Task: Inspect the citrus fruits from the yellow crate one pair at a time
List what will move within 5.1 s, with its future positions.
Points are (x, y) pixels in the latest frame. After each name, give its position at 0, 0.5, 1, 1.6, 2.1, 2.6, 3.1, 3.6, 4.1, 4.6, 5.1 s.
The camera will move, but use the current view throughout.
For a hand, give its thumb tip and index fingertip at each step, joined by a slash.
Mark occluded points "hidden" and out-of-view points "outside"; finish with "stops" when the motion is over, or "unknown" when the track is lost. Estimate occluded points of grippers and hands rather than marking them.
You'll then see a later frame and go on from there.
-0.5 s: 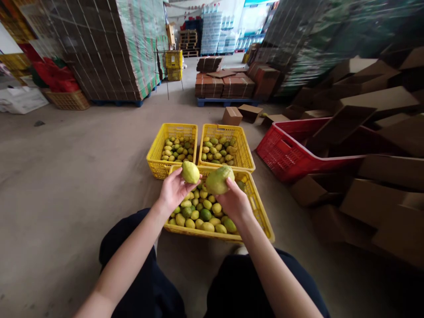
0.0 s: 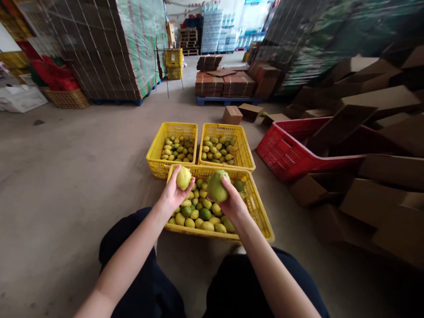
small yellow-green lemon: (184, 178) (186, 181) (183, 181) (184, 182) (185, 182) (185, 184) (187, 179) (191, 178) (197, 180) (198, 181) (194, 171)
left hand: (181, 166)/(187, 169) (183, 169)/(189, 172) (180, 174)/(187, 171) (181, 173)/(188, 171) (183, 175)/(193, 174) (183, 171)/(189, 170) (181, 173)/(190, 172) (186, 170)/(191, 170) (204, 186)/(200, 172) (206, 190)/(201, 175) (192, 172)/(191, 167)
right hand: (219, 175)/(216, 177) (220, 177)/(216, 179) (224, 178)/(217, 179) (227, 184)/(221, 182) (226, 185)/(220, 184) (221, 184)/(219, 181) (225, 179)/(213, 177) (217, 179)/(213, 180) (211, 186)/(226, 173) (209, 190)/(228, 176) (218, 184)/(223, 172)

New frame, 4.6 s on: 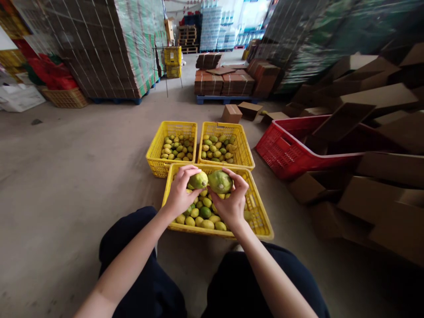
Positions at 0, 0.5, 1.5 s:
small yellow-green lemon: (198, 179) (194, 169) (186, 181)
left hand: (206, 188)/(202, 173) (192, 171)/(192, 165) (180, 172)/(187, 170)
right hand: (210, 189)/(228, 175) (219, 182)/(223, 170) (225, 173)/(220, 176)

